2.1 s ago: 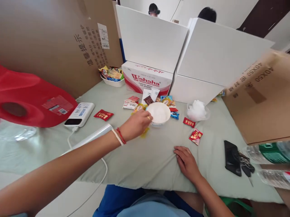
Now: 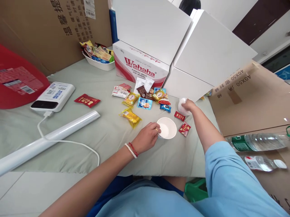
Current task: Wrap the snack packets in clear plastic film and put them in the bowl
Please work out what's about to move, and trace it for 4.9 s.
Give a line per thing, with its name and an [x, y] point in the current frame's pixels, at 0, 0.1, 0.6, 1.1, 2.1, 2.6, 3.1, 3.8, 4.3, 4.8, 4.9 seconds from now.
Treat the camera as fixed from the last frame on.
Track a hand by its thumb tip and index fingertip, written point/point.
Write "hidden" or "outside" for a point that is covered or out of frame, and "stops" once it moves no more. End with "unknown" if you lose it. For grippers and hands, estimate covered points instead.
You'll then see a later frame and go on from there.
white paper bowl with blue print: [166, 128] [166, 128] [177, 143] [220, 106] hidden hidden [211, 98] stops
white square plastic bowl: [100, 62] [100, 62] [100, 62] [100, 62] [101, 61] [97, 68] [98, 89] [134, 84] [163, 80] [190, 150] [198, 156]
bunch of assorted snack packets: [98, 52] [98, 52] [98, 52] [98, 52] [98, 51] [95, 61] [93, 79] [128, 89] [148, 95] stops
left hand: [156, 133]/[161, 135] [157, 134]/[161, 136] [169, 146]/[175, 147] [141, 150]/[143, 146] [103, 75]/[102, 64] [107, 80]/[106, 75] [98, 98]/[99, 100] unknown
right hand: [181, 104]/[185, 101] [183, 104]/[189, 98] [189, 159]/[183, 154] [225, 112]/[229, 110] unknown

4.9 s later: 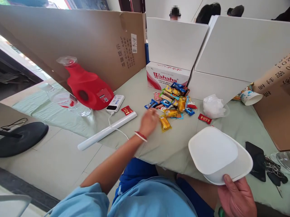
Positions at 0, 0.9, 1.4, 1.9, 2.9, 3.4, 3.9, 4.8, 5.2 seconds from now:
white square plastic bowl: [219, 155] [251, 133] [251, 93] [251, 87] [252, 89] [257, 96] [233, 114] [238, 119] [238, 119]
red snack packet with gold lettering: [127, 110] [158, 106] [159, 109] stops
left hand: [158, 115]/[156, 113] [171, 114]/[164, 108] [175, 130]/[175, 123] [168, 141]/[170, 139] unknown
right hand: [225, 172]/[230, 156] [245, 150]/[242, 145] [251, 100]/[252, 95] [226, 142]/[222, 140] [236, 94]/[240, 90] [255, 110]/[254, 109] [240, 117]/[235, 113] unknown

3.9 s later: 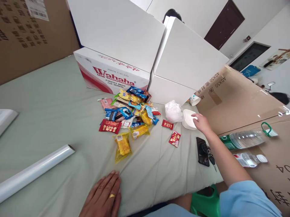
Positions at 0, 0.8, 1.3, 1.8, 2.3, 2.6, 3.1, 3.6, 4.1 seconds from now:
clear plastic film sheet: hidden hidden [140, 214] outside [121, 216] outside [146, 207] [151, 198] [161, 191]
left hand: [118, 193]/[124, 180] [123, 193]/[121, 180] [133, 182]/[134, 184] [128, 185]/[134, 190] [102, 184]/[105, 200] [97, 183]/[105, 195] [113, 183]/[109, 195] [118, 159]/[119, 165] [154, 178]/[151, 174]

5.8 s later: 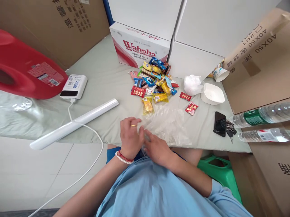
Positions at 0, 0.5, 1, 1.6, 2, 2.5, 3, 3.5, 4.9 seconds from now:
clear plastic film sheet: [167, 127] [163, 127] [162, 133] stops
yellow snack packet with barcode: [161, 98] [161, 98] [157, 98] [156, 126] [160, 126] stops
light blue snack packet: [169, 83] [169, 83] [169, 83] [169, 83] [168, 83] [171, 111] [163, 118] [161, 123] [160, 127]
left hand: [142, 125]/[142, 121] [148, 127]/[150, 121] [153, 131]/[151, 118] stops
right hand: [145, 147]/[140, 138] [173, 143]/[169, 135] [162, 102]/[157, 94] [163, 132]/[157, 122] [165, 87]/[171, 81] [174, 109]/[173, 106] [172, 121]/[167, 121] [158, 131]/[161, 116] [159, 135]/[157, 120]

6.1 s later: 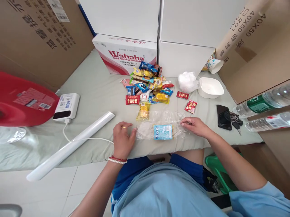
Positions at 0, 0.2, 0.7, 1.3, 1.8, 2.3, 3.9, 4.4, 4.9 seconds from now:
clear plastic film sheet: [161, 126] [163, 126] [165, 127] [159, 132] [158, 133] [167, 129] [173, 132] [222, 86] hidden
yellow snack packet with barcode: [163, 133] [163, 133] hidden hidden hidden hidden [172, 132] [222, 85] hidden
light blue snack packet: [163, 132] [163, 132] [166, 131] [160, 133] [159, 133] [167, 130] hidden [216, 89] hidden
left hand: [133, 127]/[131, 126] [138, 136]/[141, 130] [161, 131]/[163, 126] [155, 133]/[153, 133] [149, 128]/[145, 127] [163, 135]/[167, 135] [172, 145]/[178, 142] [144, 144]/[149, 139] [140, 143]/[144, 138]
right hand: [181, 124]/[181, 126] [181, 118]/[180, 114] [161, 117]/[159, 117] [166, 140]/[154, 135] [167, 141]/[154, 137] [168, 148]/[160, 147] [183, 131]/[176, 134] [221, 92]/[222, 90] unknown

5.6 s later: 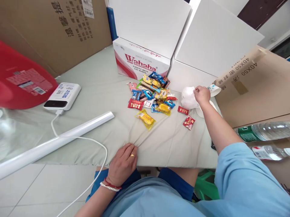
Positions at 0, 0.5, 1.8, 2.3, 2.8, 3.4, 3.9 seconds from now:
crumpled clear plastic film: [191, 92] [197, 91] [142, 138] [144, 139] [156, 141] [152, 145] [149, 143]
left hand: [135, 152]/[139, 147] [132, 153]/[137, 150] [140, 144]/[140, 140] [142, 143]/[140, 143] [144, 146]/[143, 147] [149, 149]/[147, 147] [144, 148]/[143, 149]
right hand: [194, 92]/[193, 92] [198, 94]/[201, 95] unknown

